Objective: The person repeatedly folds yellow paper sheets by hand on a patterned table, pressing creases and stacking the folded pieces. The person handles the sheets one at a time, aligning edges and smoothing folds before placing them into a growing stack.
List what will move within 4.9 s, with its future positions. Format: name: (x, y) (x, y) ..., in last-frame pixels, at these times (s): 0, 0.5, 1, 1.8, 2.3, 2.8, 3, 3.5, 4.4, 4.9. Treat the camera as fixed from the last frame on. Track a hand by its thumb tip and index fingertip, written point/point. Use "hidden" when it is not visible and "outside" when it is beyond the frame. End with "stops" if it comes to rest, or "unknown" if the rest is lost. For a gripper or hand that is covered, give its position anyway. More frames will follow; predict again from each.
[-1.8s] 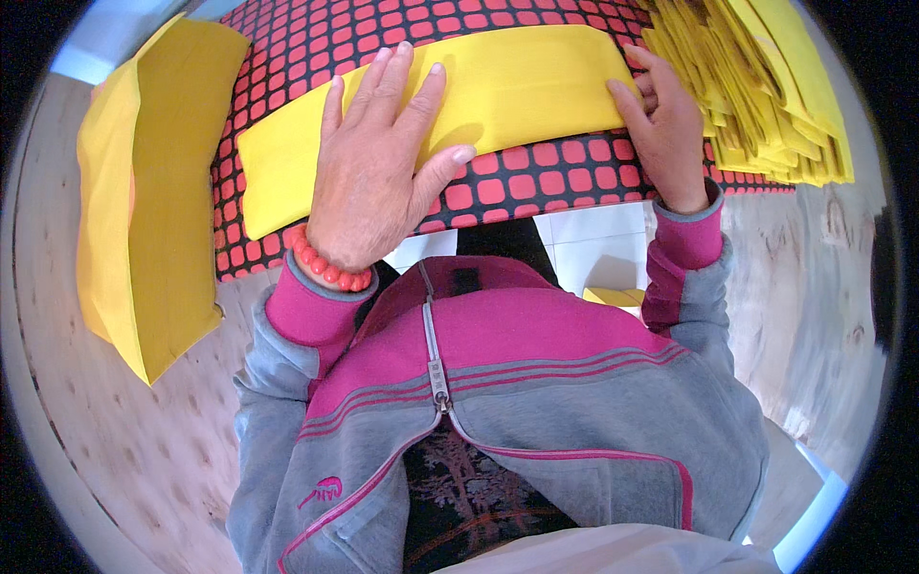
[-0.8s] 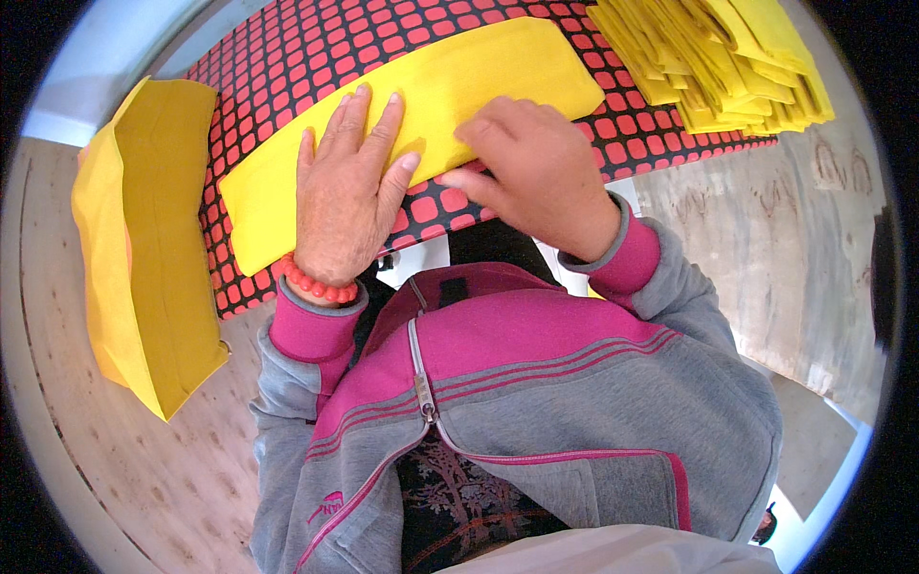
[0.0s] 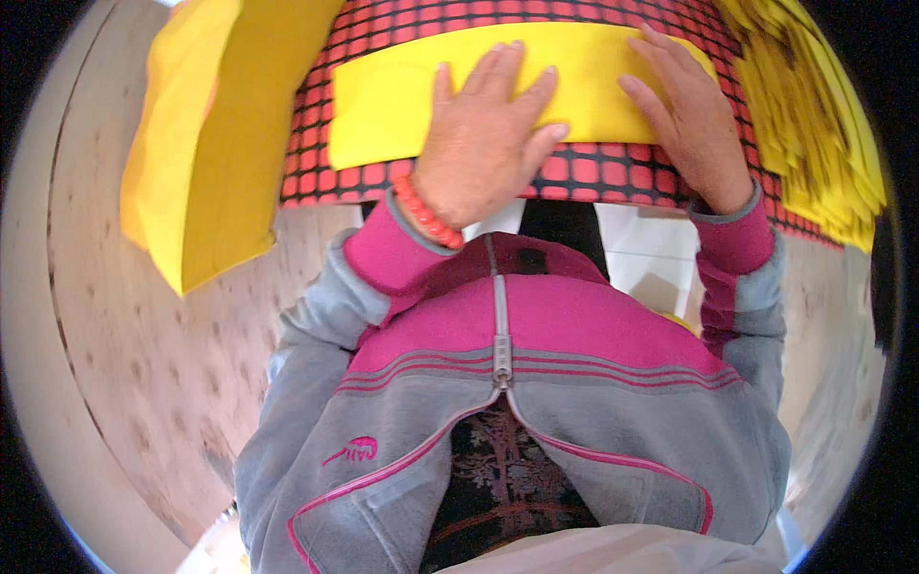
folded yellow paper sheet: (528, 83) (513, 88) (526, 87) (528, 86) (560, 74) (547, 79) (550, 79) (548, 81) (526, 182) (533, 189)
left hand: (553, 131)/(545, 76) (477, 156)/(453, 126) (593, 130)/(570, 64) (439, 98)/(393, 45) (439, 92)/(394, 42) unknown
right hand: (634, 84)/(641, 43) (621, 101)/(634, 52) (616, 108)/(632, 52) (611, 106)/(632, 54) (424, 84)/(438, 42) (670, 74)/(674, 45) (661, 70)/(669, 43) (659, 69)/(658, 40) (635, 222)/(644, 206) (517, 61)/(476, 82)

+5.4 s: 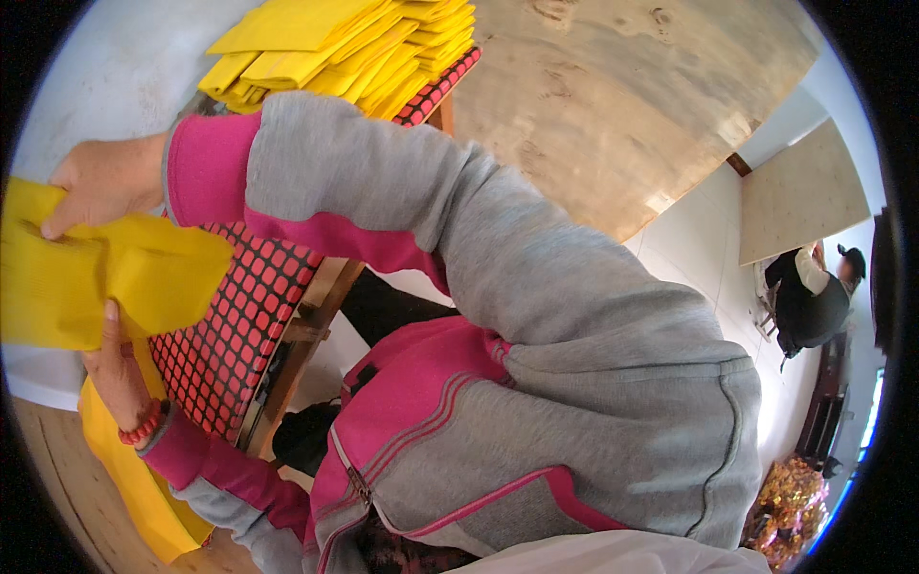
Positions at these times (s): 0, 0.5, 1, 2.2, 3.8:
folded yellow paper sheet: (93, 270) (161, 269) (178, 268) (221, 290) (207, 296)
left hand: (114, 309)/(104, 291) (175, 292)/(175, 274) (187, 296)/(192, 281) (265, 334)/(229, 307) (256, 359)/(237, 338)
right hand: (56, 240)/(63, 237) (128, 211)/(118, 230) (165, 230)/(159, 237) (213, 303)/(194, 300) (234, 261)/(231, 263)

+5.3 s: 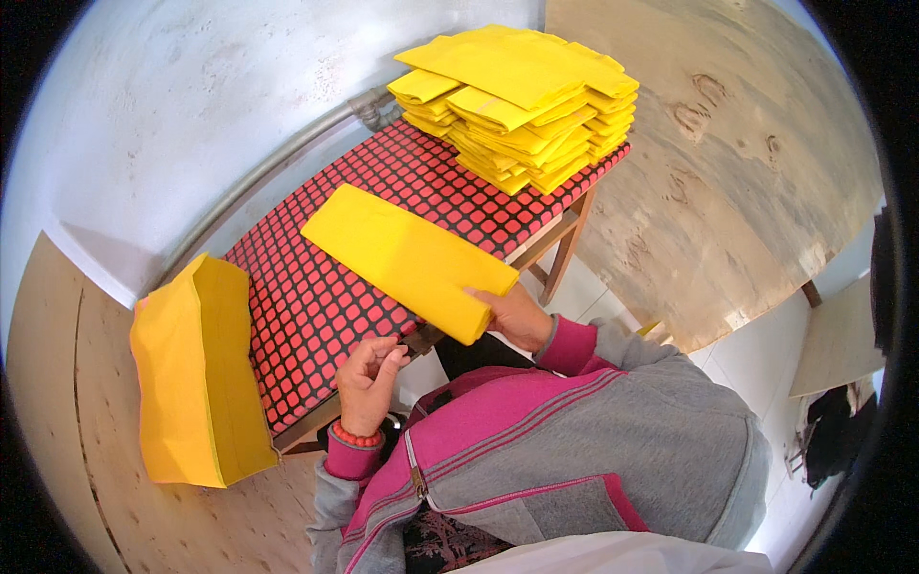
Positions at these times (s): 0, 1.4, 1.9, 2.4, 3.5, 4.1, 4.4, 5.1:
folded yellow paper sheet: (409, 258) (515, 213) (478, 136) (388, 293) (370, 281) stops
left hand: (395, 351)/(394, 338) (353, 230)/(364, 209) (311, 130)/(328, 119) (273, 314)/(278, 304) (249, 369)/(273, 343) (375, 365)/(370, 337) (403, 357)/(391, 317) (414, 350)/(394, 301)
right hand: (467, 287)/(460, 270) (639, 136)/(604, 125) (620, 69)/(590, 74) (479, 211)/(463, 222) (523, 197)/(483, 220) (509, 212)/(478, 209) (481, 301)/(471, 268) (469, 305)/(452, 268)

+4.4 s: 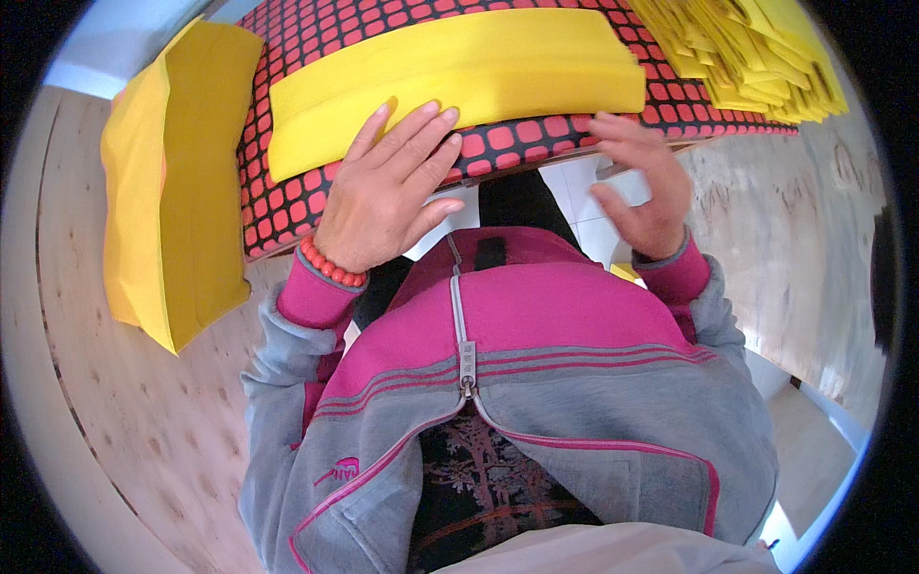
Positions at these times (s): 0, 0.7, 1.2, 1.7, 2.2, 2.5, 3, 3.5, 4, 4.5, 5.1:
folded yellow paper sheet: (457, 75) (446, 75) (447, 76) (464, 76) (445, 80) (439, 75) (437, 77) (455, 69) (453, 73) (447, 74) (439, 79)
left hand: (451, 201)/(456, 143) (469, 197)/(468, 121) (470, 192)/(458, 111) (463, 203)/(444, 104) (368, 209)/(311, 141) (564, 186)/(542, 86) (387, 175)/(333, 111) (465, 152)/(446, 74) (352, 180)/(311, 120) (371, 184)/(339, 120) (269, 158)/(252, 134)
right hand: (590, 181)/(603, 134) (564, 170)/(569, 115) (478, 177)/(479, 106) (475, 187)/(489, 94) (570, 152)/(603, 81) (575, 145)/(602, 75) (578, 149)/(603, 77) (461, 181)/(473, 95) (583, 136)/(622, 68) (567, 135)/(590, 76) (578, 25)/(579, 4)

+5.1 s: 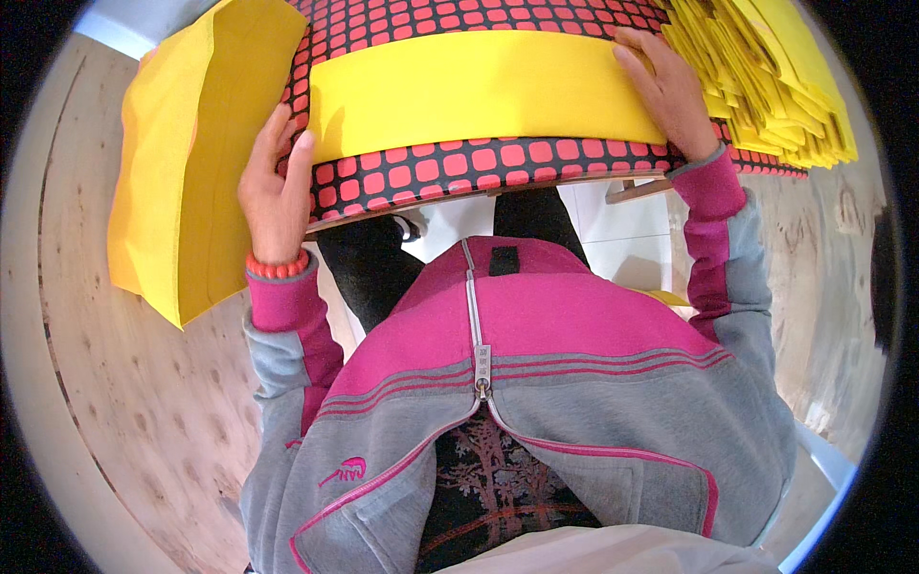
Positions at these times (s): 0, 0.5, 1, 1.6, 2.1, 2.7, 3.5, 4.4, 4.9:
folded yellow paper sheet: (485, 86) (491, 130) (493, 127) (568, 187) (633, 206) hidden outside hidden hidden
left hand: (304, 138)/(287, 112) (445, 186)/(497, 206) (475, 175)/(526, 205) (390, 190)/(424, 184) (415, 205)/(433, 182) unknown
right hand: (620, 54)/(622, 34) (695, 181)/(676, 161) (619, 181)/(603, 165) (692, 247)/(688, 220) (736, 268)/(742, 229) unknown

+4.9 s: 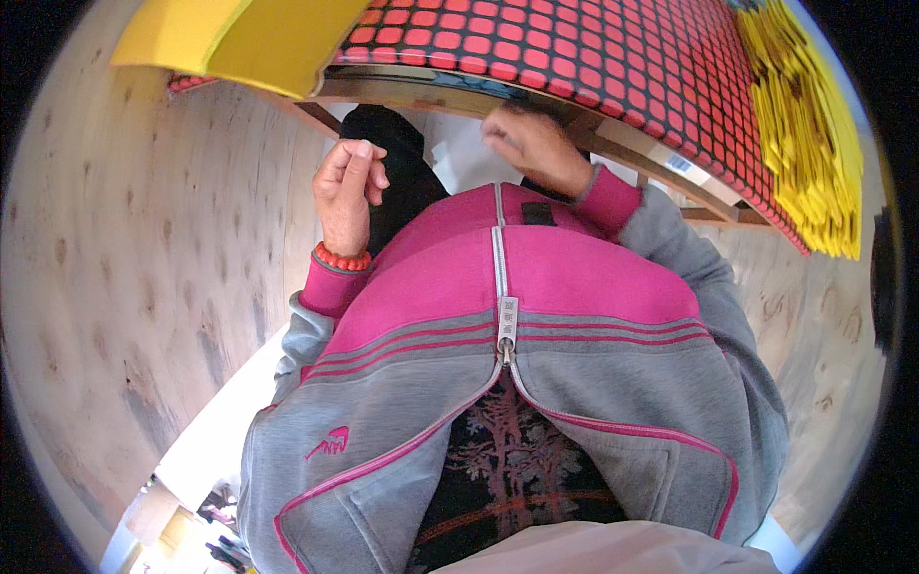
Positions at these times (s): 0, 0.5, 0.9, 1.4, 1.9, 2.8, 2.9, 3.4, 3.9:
left hand: (360, 146)/(378, 156) (348, 159)/(360, 165) (326, 161)/(336, 166) (141, 148)/(151, 135) (133, 74)/(142, 45) (196, 23)/outside (197, 22)/outside (210, 23)/outside (214, 17)/outside
right hand: (491, 140)/(492, 132) (504, 71)/(505, 58) (497, 85)/(506, 74) (493, 146)/(492, 138) unknown

